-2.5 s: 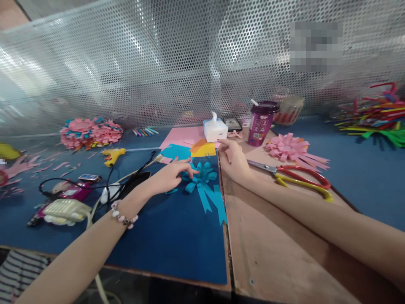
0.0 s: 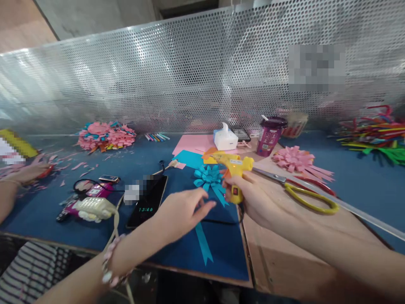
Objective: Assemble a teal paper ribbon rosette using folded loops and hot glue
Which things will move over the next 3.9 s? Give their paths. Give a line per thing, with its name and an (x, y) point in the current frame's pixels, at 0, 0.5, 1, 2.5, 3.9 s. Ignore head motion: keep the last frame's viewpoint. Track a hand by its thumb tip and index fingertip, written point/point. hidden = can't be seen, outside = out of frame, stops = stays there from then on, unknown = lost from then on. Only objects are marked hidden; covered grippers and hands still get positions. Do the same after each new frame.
notched teal paper strip: (203, 242) (201, 235) stops
yellow hot glue gun: (235, 169) (230, 202) (227, 206) (229, 207) (231, 207)
left hand: (212, 204)/(209, 201) (195, 248)/(201, 228) (194, 245)/(200, 227) stops
right hand: (224, 179)/(224, 176) (222, 213)/(225, 223) (224, 222)/(230, 228) (228, 224)/(233, 227) (227, 224)/(232, 229)

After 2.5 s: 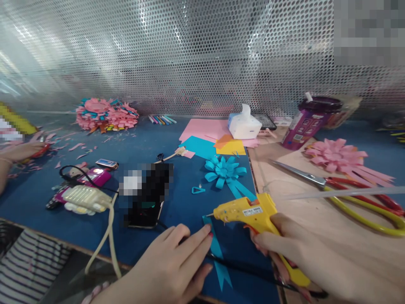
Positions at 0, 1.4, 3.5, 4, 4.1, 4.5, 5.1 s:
yellow hot glue gun: (254, 215) (257, 217) hidden (229, 209) (227, 208) (222, 165) (215, 99)
left hand: (206, 263)/(213, 238) (205, 262)/(214, 238) (209, 263)/(214, 242) (209, 264)/(214, 239) (209, 263)/(214, 239) (208, 262)/(214, 240) (173, 217)/(181, 207)

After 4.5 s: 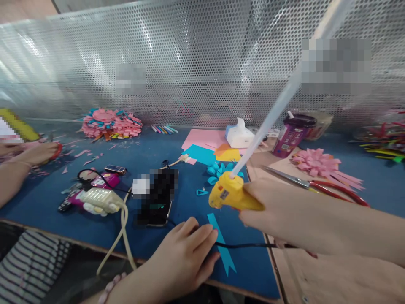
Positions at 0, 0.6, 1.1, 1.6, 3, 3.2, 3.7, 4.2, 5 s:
teal paper rosette: (220, 171) (220, 171) (220, 171) hidden (225, 170) (227, 176) (237, 186) (239, 191) (239, 192)
notched teal paper strip: (221, 243) (221, 242) (221, 242) (221, 242) (250, 231) (254, 223) (252, 217) (249, 216) (247, 213)
yellow hot glue gun: (225, 166) (218, 116) hidden hidden (155, 148) stops
left hand: (214, 251)/(219, 232) (185, 211)/(191, 203) (138, 174)/(145, 160) (136, 175)/(139, 180) (211, 169)/(213, 168) (210, 173)/(214, 173) (219, 189)/(223, 189) (218, 191)/(225, 192) (220, 195)/(228, 196)

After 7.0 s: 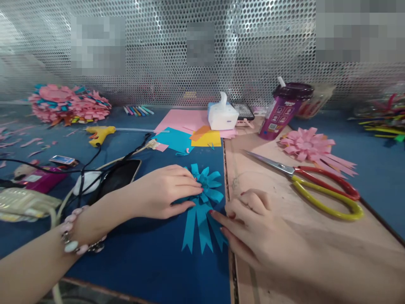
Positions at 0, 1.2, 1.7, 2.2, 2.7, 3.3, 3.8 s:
teal paper rosette: (202, 187) (204, 188) (203, 188) (198, 166) (210, 203) (214, 211) (218, 211)
notched teal paper strip: (216, 229) (218, 229) (217, 228) (216, 184) (212, 162) (225, 170) (224, 171)
left hand: (193, 203)/(203, 193) (194, 208)/(204, 200) (193, 203)/(203, 194) (182, 165)/(185, 163) (199, 185)/(205, 180) (203, 177)/(211, 184) (218, 204)/(217, 184)
right hand: (224, 225)/(211, 214) (227, 223)/(214, 216) (232, 220)/(218, 215) (257, 190)/(241, 179) (232, 185)/(216, 181) (215, 203)/(208, 197) (218, 203)/(214, 196)

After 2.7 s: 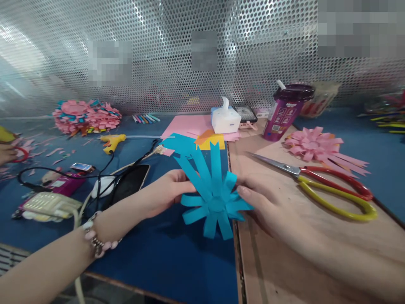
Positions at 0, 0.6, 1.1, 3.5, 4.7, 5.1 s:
teal paper rosette: (215, 203) (219, 212) (222, 211) (204, 179) stops
notched teal paper strip: (216, 165) (228, 172) (227, 173) (202, 212) stops
left hand: (204, 187)/(210, 182) (207, 179)/(216, 185) (222, 204)/(221, 185) unknown
right hand: (235, 186)/(220, 183) (219, 203)/(213, 198) (222, 203)/(218, 197) (226, 187)/(211, 186) (233, 185)/(217, 185) (232, 185)/(216, 185)

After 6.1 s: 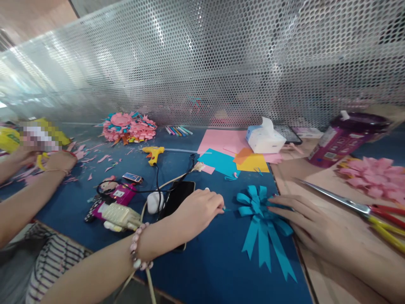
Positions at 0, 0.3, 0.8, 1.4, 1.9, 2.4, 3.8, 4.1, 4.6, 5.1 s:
small teal paper loop: (223, 209) (224, 207) (225, 208) (227, 209) (226, 210) (225, 209) (225, 210) (227, 204) (228, 200) (226, 212)
left hand: (223, 211)/(219, 211) (224, 211)/(221, 210) (224, 211)/(224, 209) (225, 211)/(224, 211) (225, 212)/(225, 211) (224, 210)/(225, 210) (225, 206)/(225, 208) (223, 194)/(225, 194) (226, 201)/(223, 205) (225, 217)/(225, 220)
right hand: (288, 217)/(268, 211) (289, 218)/(268, 211) (289, 217)/(268, 210) (291, 216)/(268, 210) (292, 217)/(268, 209) (286, 210)/(271, 198) (240, 210)/(235, 208) (234, 204)/(235, 210) (236, 203)/(236, 209) (233, 209)/(230, 211)

